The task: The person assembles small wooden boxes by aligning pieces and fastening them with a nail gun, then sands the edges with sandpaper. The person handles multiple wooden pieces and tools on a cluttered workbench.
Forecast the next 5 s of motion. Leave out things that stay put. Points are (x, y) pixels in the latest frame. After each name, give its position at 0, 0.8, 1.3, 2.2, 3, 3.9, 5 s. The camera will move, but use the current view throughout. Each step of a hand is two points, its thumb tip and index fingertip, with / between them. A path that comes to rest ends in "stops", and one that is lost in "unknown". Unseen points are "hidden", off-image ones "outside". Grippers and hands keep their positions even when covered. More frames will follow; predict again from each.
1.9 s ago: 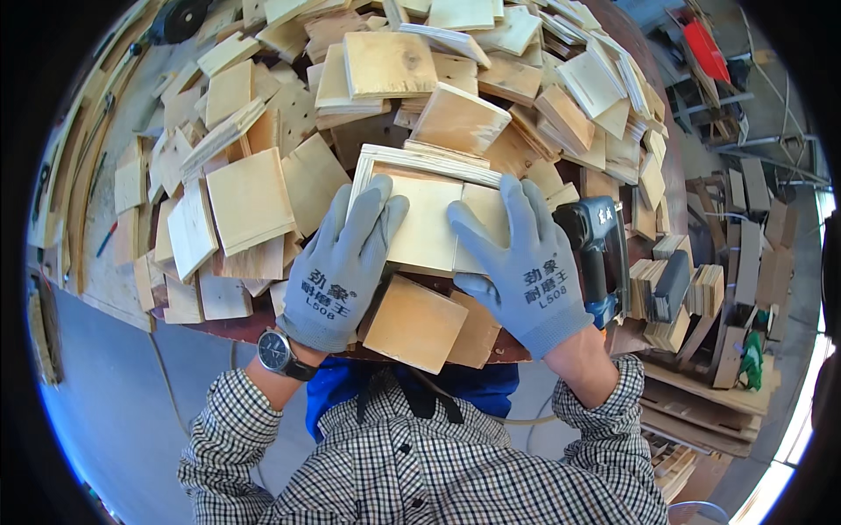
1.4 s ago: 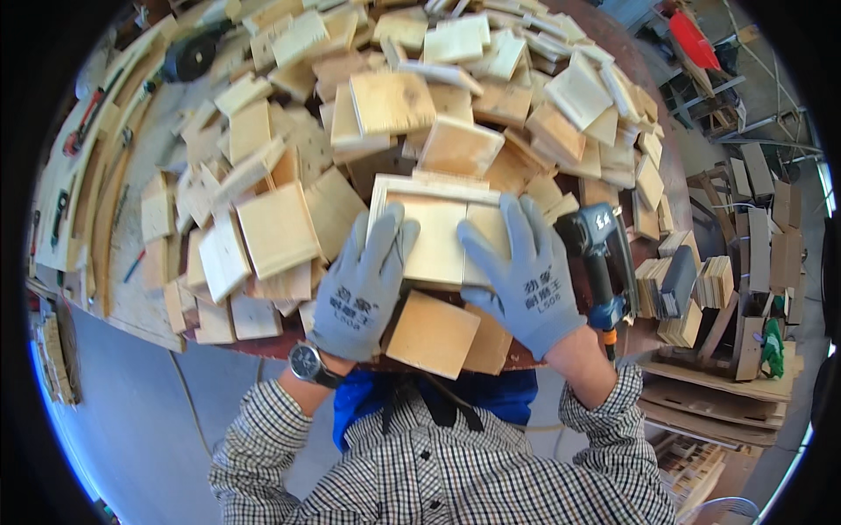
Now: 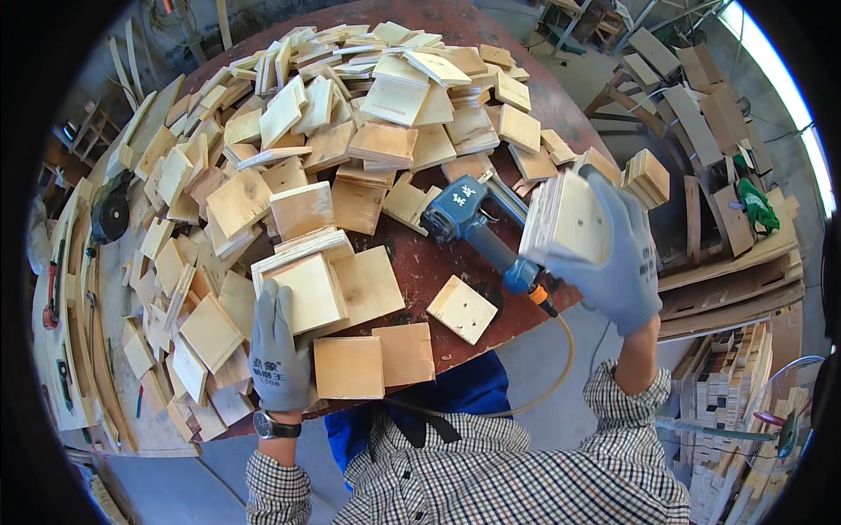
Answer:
plywood block with two holes: (568, 220) (513, 381) (495, 366) (471, 339) (465, 320) stops
left hand: (301, 336)/(283, 286) (304, 332)/(281, 288) (301, 331)/(280, 286) (306, 331)/(280, 287) (291, 342)/(268, 296) (318, 331)/(291, 284) (315, 326)/(298, 278)
right hand: (559, 254)/(598, 183) (517, 411)/(507, 349) (502, 398)/(487, 339) (493, 354)/(464, 317) (498, 320)/(501, 271) (482, 255)/(509, 200) (483, 250)/(505, 198)

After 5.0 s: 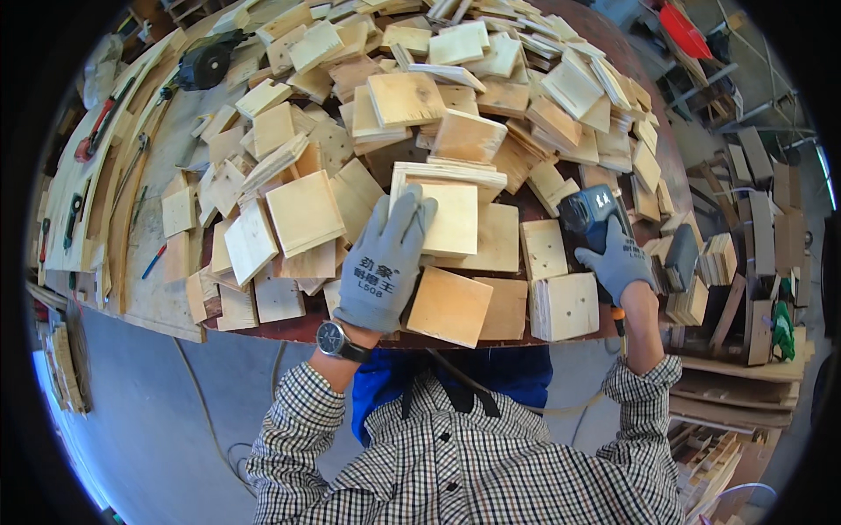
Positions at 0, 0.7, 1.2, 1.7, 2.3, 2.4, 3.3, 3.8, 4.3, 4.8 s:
plywood block with two holes: (565, 307) (563, 307) (511, 246) (514, 244) (499, 239) (500, 239) (501, 242) (501, 242) (498, 239) (533, 238)
right hand: (580, 255)/(611, 219) (569, 339)/(578, 271) (507, 282)/(516, 211) (514, 276)/(520, 214) (477, 278)/(492, 200) (476, 277)/(492, 201) (478, 283)/(489, 211) (479, 282)/(471, 224) (473, 276)/(469, 216) (511, 278)/(544, 204)

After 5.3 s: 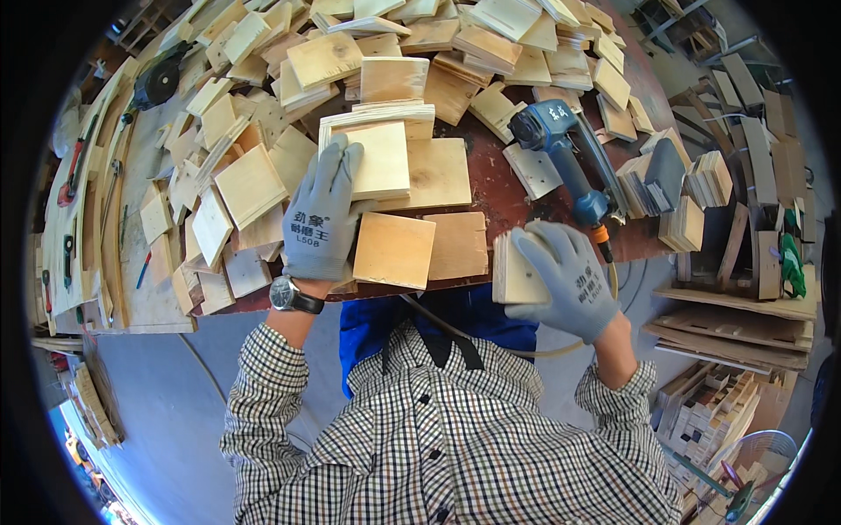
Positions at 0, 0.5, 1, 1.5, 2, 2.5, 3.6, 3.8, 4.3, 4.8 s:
plywood block with two holes: (526, 268) (529, 231) stops
blue pneumatic nail gun: (566, 157) (566, 157) (569, 154) (654, 92) (499, 94) (472, 104) (459, 100) (452, 102) (413, 133) (400, 133)
left hand: (363, 203)/(350, 145) (361, 207)/(350, 150) (363, 209)/(356, 148) (367, 209)/(361, 151) (371, 204)/(364, 148) (366, 198)/(366, 150) (368, 204)/(365, 147) (374, 203)/(344, 134) (369, 203)/(327, 129) (371, 206)/(335, 137)
right hand: (511, 311)/(520, 232) (581, 201)/(600, 166) (548, 169)/(576, 142) (623, 125)/(622, 108) (490, 140)/(488, 115) (465, 150)/(465, 126) (459, 151)/(454, 117) (451, 152)/(444, 126) (415, 183)/(434, 167) (408, 173)/(431, 175)

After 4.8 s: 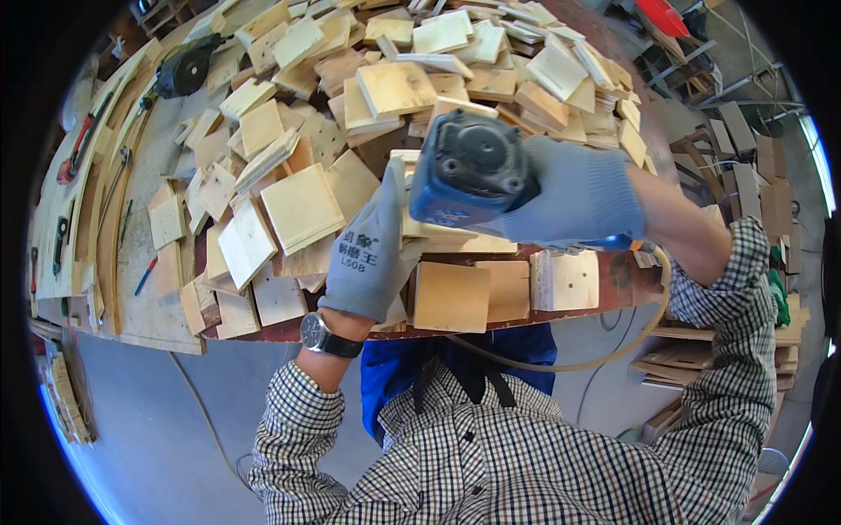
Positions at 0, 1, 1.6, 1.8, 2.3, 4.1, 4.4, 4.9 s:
stack of plywood squares: (439, 210) (426, 200) (471, 194) (499, 181) (483, 270) (521, 283) (490, 266) (474, 312)
blue pneumatic nail gun: (482, 181) (613, 248) (603, 238) (622, 237) (623, 248) stops
dark sandpaper block: (673, 227) (673, 227) (673, 227) (673, 227) (673, 227) (669, 223) (705, 218) (573, 209)
left hand: (420, 244)/(397, 170) (417, 244)/(460, 217) (440, 243)/(496, 150) (476, 248)/(493, 87) (493, 402)/(470, 346) (455, 260)/(481, 211) (405, 266)/(469, 218) (383, 284)/(442, 239)
right hand: (497, 223)/(506, 226) (595, 267)/(621, 231) (590, 259)/(612, 229) (613, 250)/(640, 213) (483, 319)/(545, 221) (651, 216)/(671, 219) (694, 227)/(701, 210) (567, 321)/(563, 197)

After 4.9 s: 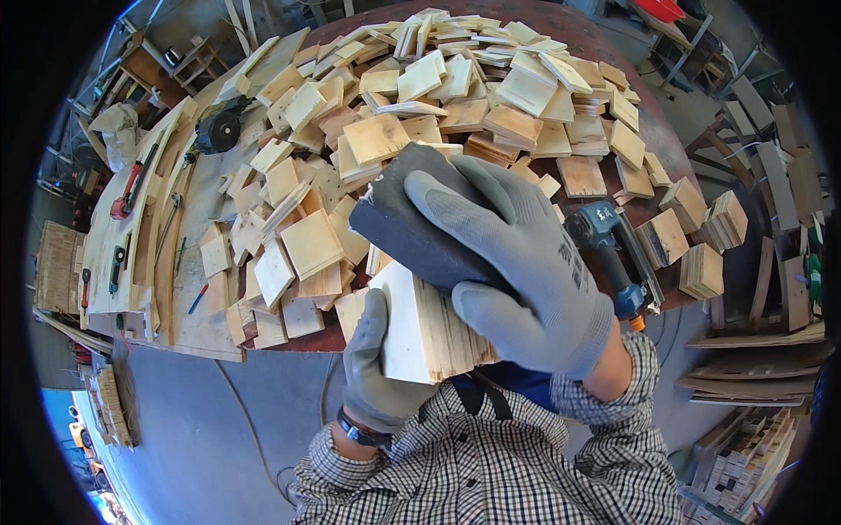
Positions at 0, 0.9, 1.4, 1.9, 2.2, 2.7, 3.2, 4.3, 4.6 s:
stack of plywood squares: (431, 322) (395, 303) (397, 309) (406, 348) (391, 323) (378, 322) (417, 311) (396, 319) (385, 330)
dark sandpaper block: (427, 223) (408, 216) (450, 253) (448, 264) (476, 290) (440, 310) (531, 261) (444, 246) (406, 277)
left hand: (347, 297)/(406, 262) (318, 292)/(368, 259) (322, 300)/(367, 266) (336, 320)/(386, 282) (306, 317)/(360, 250) (313, 334)/(337, 262) (450, 361)/(343, 265) (422, 347)/(323, 284) (421, 344)/(329, 285)
right hand: (473, 322)/(429, 215) (442, 301)/(411, 201) (478, 332)/(455, 225) (466, 318)/(466, 225) (488, 359)/(499, 260) (472, 346)/(477, 250) (538, 286)/(529, 204) (448, 298)/(445, 224) (417, 351)/(413, 259)

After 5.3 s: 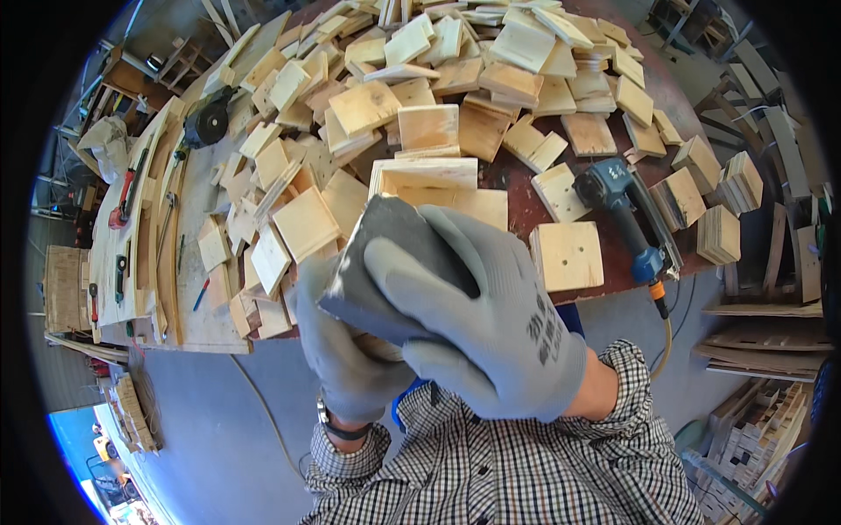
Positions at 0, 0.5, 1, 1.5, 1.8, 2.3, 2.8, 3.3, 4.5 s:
stack of plywood squares: (374, 335) (362, 316) (355, 314) (387, 306) (326, 263) (410, 292) (403, 330) (394, 326) (380, 318)
dark sandpaper block: (388, 273) (401, 225) (377, 259) (368, 203) (437, 295) (468, 205) (405, 204) (450, 137) (375, 251)
left hand: (425, 325)/(325, 268) (306, 344)/(298, 262) (281, 308)/(327, 254) (338, 316)/(345, 270) (319, 288)/(325, 252) (398, 335)/(388, 258) (338, 315)/(379, 275) (303, 315)/(360, 262) (337, 299)/(367, 257)
right hand: (412, 343)/(391, 240) (435, 313)/(423, 180) (415, 348)/(396, 234) (395, 259)/(363, 157) (460, 370)/(444, 270) (474, 265)/(486, 161) (439, 302)/(431, 193) (455, 174)/(450, 87) (414, 324)/(378, 240)

